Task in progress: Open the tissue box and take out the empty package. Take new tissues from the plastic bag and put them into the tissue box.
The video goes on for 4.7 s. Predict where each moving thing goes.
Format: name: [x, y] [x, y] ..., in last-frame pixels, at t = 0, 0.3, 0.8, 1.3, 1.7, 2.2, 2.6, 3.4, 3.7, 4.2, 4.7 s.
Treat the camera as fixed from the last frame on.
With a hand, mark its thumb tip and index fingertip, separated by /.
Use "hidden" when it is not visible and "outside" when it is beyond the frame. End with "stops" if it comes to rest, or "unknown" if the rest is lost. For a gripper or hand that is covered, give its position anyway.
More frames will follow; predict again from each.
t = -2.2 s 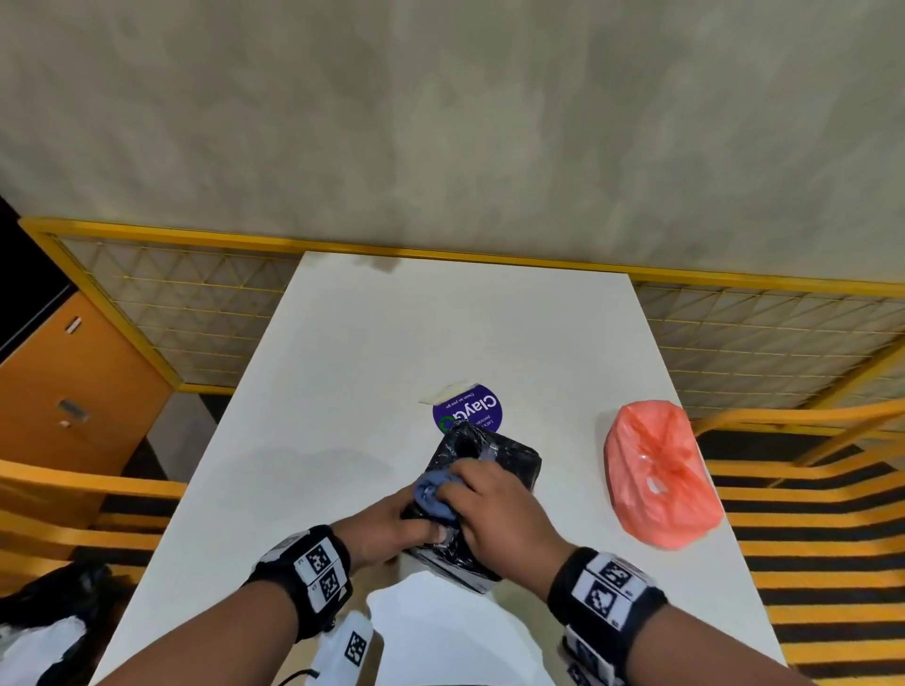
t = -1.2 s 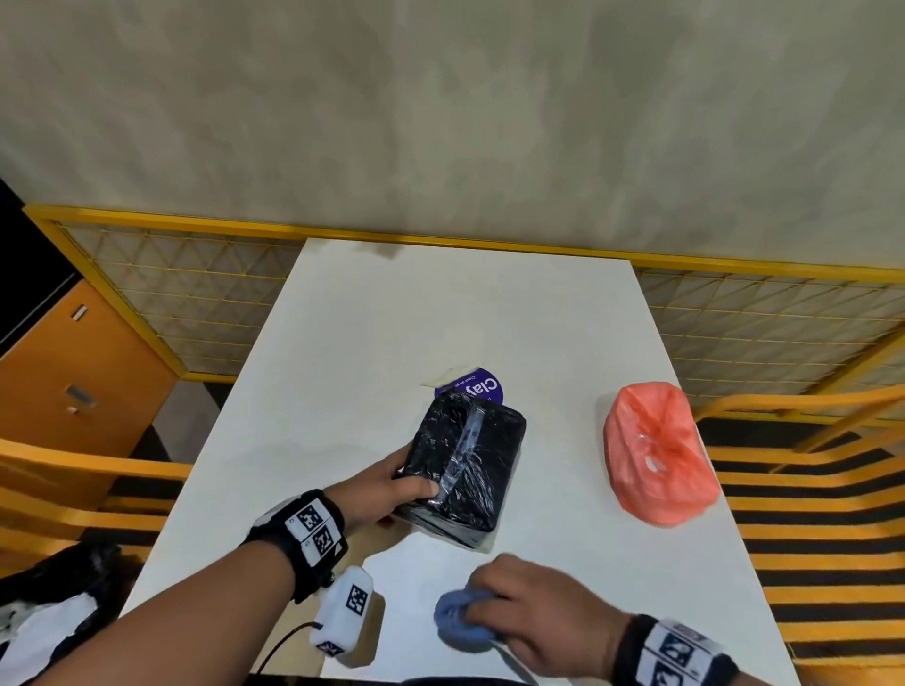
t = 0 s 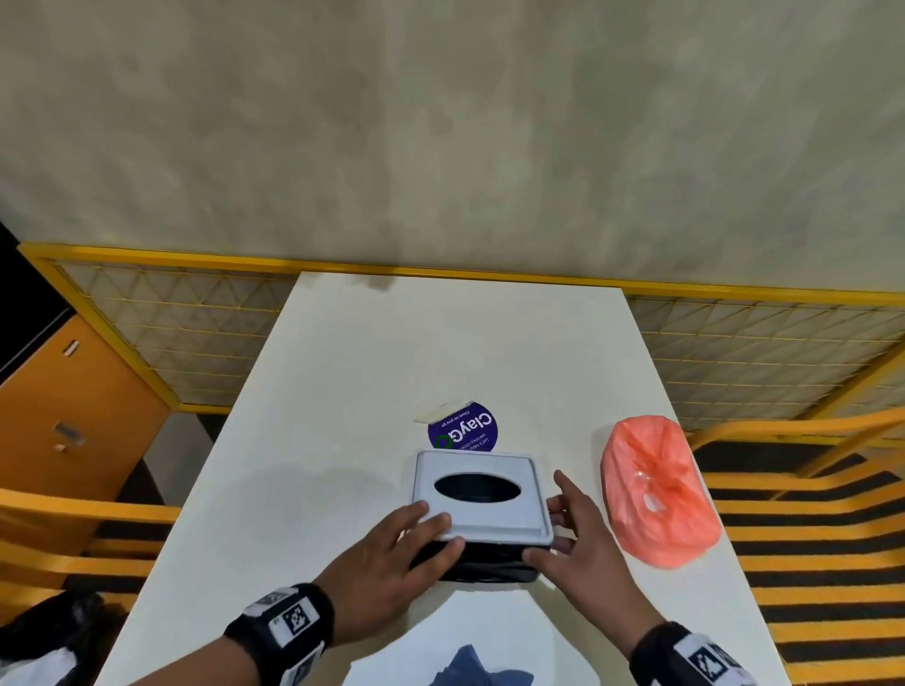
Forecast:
black tissue box base: [484, 560] [484, 581] [513, 581] [515, 550] [465, 524] [459, 523] [483, 530] stops
white tissue box lid with oval slot: [481, 496] [480, 518] [475, 509] [461, 478] [316, 490] [310, 504] [304, 496] stops
orange plastic bag: [659, 489] [659, 489] [659, 489] [659, 489] [659, 489] [659, 489] [659, 489] [629, 489] [606, 444] [495, 425] [476, 449]
left hand: [405, 566]/[451, 538] [405, 616]/[451, 572] [514, 589]/[504, 529] [497, 543]/[486, 470] [347, 557]/[343, 497] [331, 554]/[332, 495] [350, 523]/[348, 484] [582, 503]/[579, 481] [525, 460]/[522, 440] [513, 433]/[467, 364] [422, 427]/[436, 392]
right hand: [528, 556]/[552, 477] [524, 581]/[556, 494] [504, 582]/[508, 525] [516, 579]/[514, 512] [514, 580]/[516, 519] [513, 583]/[519, 519] [531, 582]/[558, 497] [665, 499]/[665, 489] [667, 432]/[655, 427] [545, 399]/[539, 409] [526, 395]/[517, 417]

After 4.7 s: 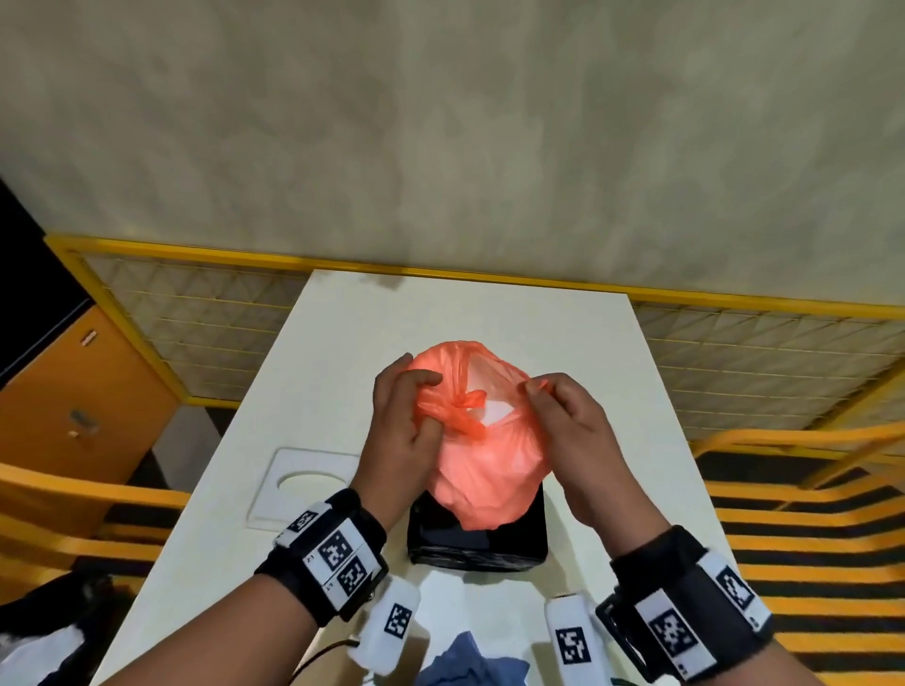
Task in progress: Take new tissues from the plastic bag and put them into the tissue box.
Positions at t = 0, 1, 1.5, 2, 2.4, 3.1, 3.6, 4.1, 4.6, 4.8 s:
orange plastic bag: [481, 436] [501, 479] [498, 490] [604, 517] [631, 573] [640, 611] [625, 616] [631, 619] [642, 636] [648, 639]
stack of white tissues: [495, 412] [489, 438] [491, 448] [603, 495] [625, 560] [636, 592] [641, 572] [641, 565] [644, 577] [652, 584]
left hand: [429, 414]/[443, 380] [436, 368]/[426, 336] [461, 363]/[449, 343] [570, 604]/[583, 563] [566, 621]/[616, 646] [594, 659]/[593, 647] [613, 536]/[666, 519] [611, 588]/[635, 513] [631, 568]/[643, 536] [643, 567]/[652, 545]

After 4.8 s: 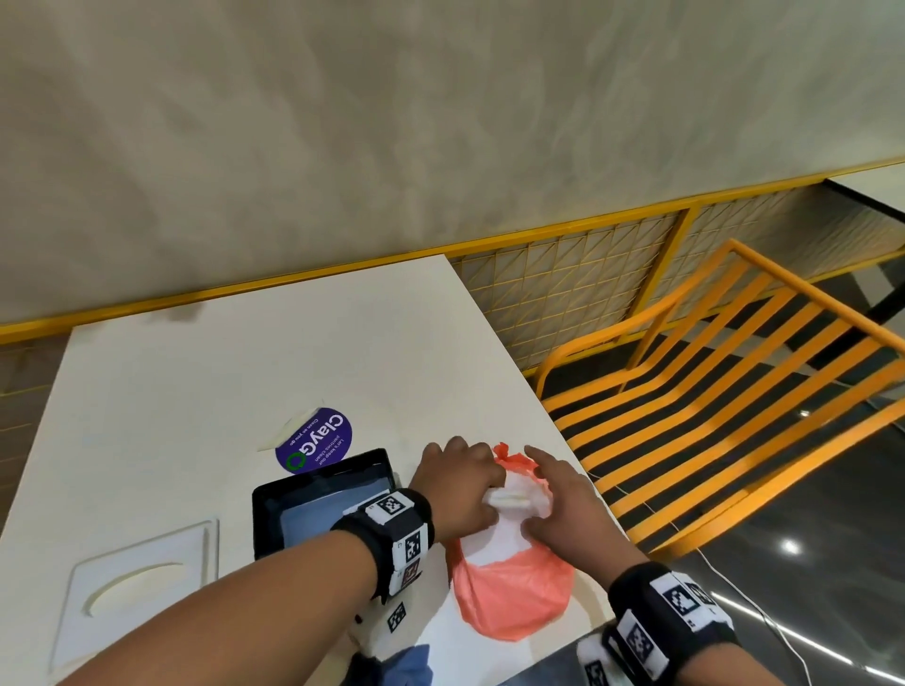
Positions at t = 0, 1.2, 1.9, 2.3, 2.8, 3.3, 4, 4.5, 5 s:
orange plastic bag: [512, 569] [523, 486] [523, 486] [523, 486] [508, 537] [512, 551] [509, 577] [433, 581] [340, 553]
stack of white tissues: [506, 518] [277, 539] [289, 539] [293, 533] [282, 530] stops
stack of white tissues: hidden [479, 495] [479, 495] [479, 495] [479, 495] [517, 525] [534, 532] [504, 529] [317, 445]
left hand: [493, 507]/[498, 483] [278, 527]/[281, 526] [294, 548]/[295, 536] [296, 552]/[291, 557] [384, 524]/[384, 521] [431, 518]/[435, 499] [489, 529]/[490, 439] [510, 505]/[504, 442] [330, 428]/[334, 414]
right hand: [525, 529]/[526, 448] [350, 500]/[347, 479] [369, 510]/[362, 509] [364, 517]/[357, 523] [522, 469]/[502, 449] [518, 496]/[517, 472] [554, 477]/[538, 481] [517, 457]/[485, 434] [356, 448]/[370, 356]

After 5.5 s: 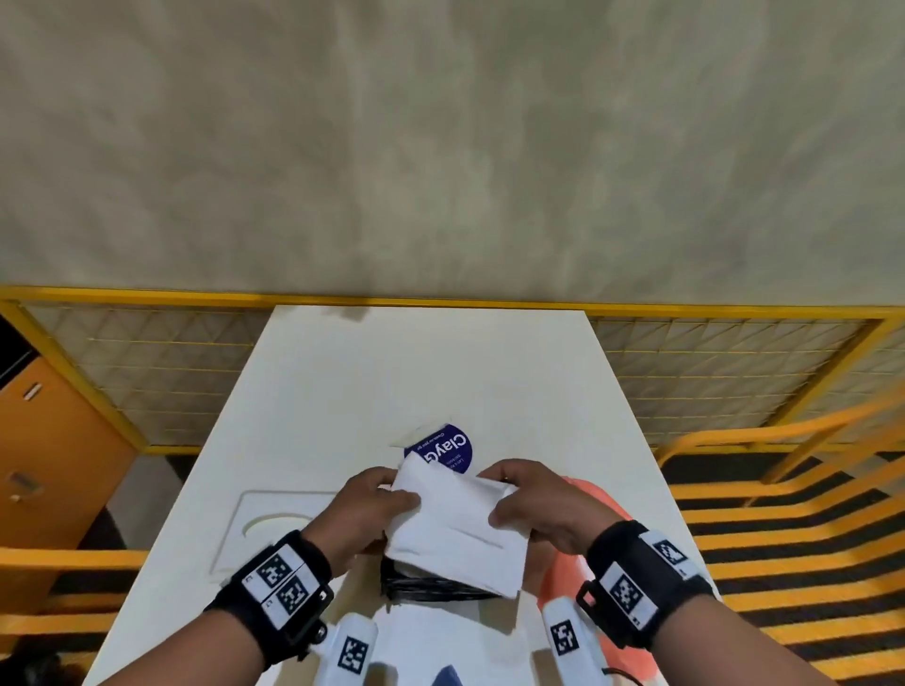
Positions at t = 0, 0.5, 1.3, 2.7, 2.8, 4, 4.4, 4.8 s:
orange plastic bag: [580, 566] [580, 566] [580, 566] [671, 622] [671, 629] [683, 659] [695, 601] [695, 601]
stack of white tissues: [457, 525] [450, 528] [461, 536] [448, 541] stops
stack of white tissues: hidden hidden hidden [622, 622] [622, 622] [696, 571] [638, 543] [505, 494]
left hand: [420, 499]/[413, 488] [415, 525]/[403, 455] [435, 554]/[418, 554] [609, 619]/[597, 605] [605, 601]/[580, 587] [613, 654]/[602, 586] [632, 556]/[590, 411] [486, 484]/[495, 449]
right hand: [497, 523]/[477, 494] [500, 511]/[473, 475] [533, 522]/[526, 533] [619, 642]/[618, 579] [630, 649]/[616, 580] [741, 592]/[737, 564] [674, 539]/[660, 518] [526, 471]/[515, 422]

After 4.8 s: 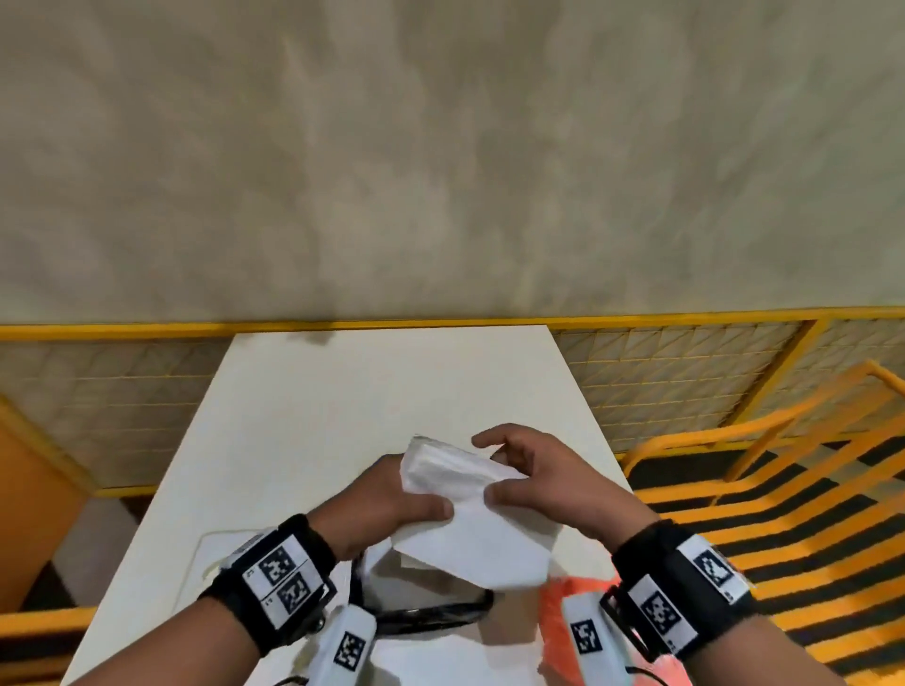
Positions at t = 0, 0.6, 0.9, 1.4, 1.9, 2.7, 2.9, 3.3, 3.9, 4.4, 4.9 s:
orange plastic bag: [573, 629] [573, 629] [573, 629] [573, 629] [573, 629] [639, 631] [625, 617] [613, 676] outside outside [675, 679]
stack of white tissues: [471, 516] [419, 550] [425, 562] stops
stack of white tissues: [631, 615] [631, 615] [631, 615] [631, 615] [631, 615] [631, 615] [631, 615] [612, 634] [695, 682] [694, 657] [718, 667]
left hand: [449, 509]/[458, 472] [392, 530]/[371, 488] [397, 544]/[385, 501] [375, 620]/[355, 596] [366, 587]/[374, 583] [531, 600]/[537, 592] [529, 603]/[532, 590] [542, 614]/[547, 592] [607, 617]/[598, 590] [558, 590]/[570, 588] [563, 619]/[580, 611]
right hand: [488, 492]/[475, 444] [456, 531]/[447, 500] [455, 537]/[449, 500] [494, 602]/[475, 581] [460, 578]/[460, 585] [616, 624]/[599, 606] [595, 625]/[592, 575] [606, 663]/[589, 632] [658, 670]/[632, 632] [662, 667]/[632, 637] [697, 672]/[669, 656]

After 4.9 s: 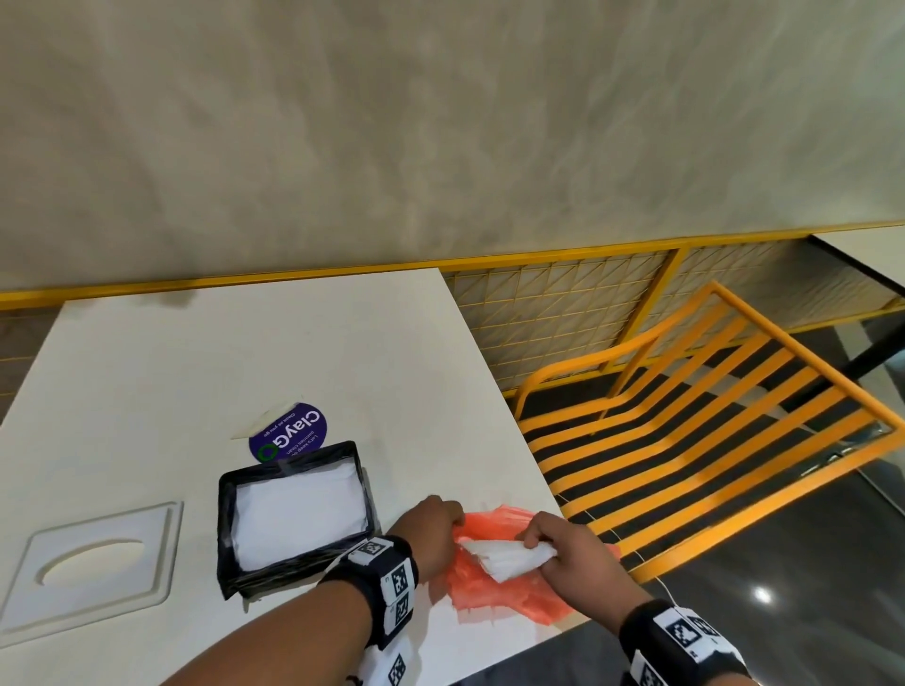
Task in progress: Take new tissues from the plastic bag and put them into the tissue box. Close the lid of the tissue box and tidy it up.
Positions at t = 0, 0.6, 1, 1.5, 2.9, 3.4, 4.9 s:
white tissue box lid with oval slot: [89, 570] [89, 570] [89, 570] [89, 570] [89, 570] [89, 570] [313, 482]
orange plastic bag: [512, 573] [471, 542] stops
stack of white tissues: [506, 557] [515, 479] [322, 500] [213, 502] [269, 513] [258, 517] [285, 547]
left hand: [440, 541]/[458, 531] [446, 454]/[452, 432] [368, 469]/[363, 418] [248, 499]/[230, 444] [250, 559]/[267, 506] [194, 516]/[198, 500] [230, 490]/[229, 465]
right hand: [550, 561]/[526, 553] [537, 477]/[528, 446] [390, 479]/[369, 449] [328, 474]/[332, 449] [347, 523]/[328, 507] [339, 523]/[326, 514] [340, 474]/[331, 460]

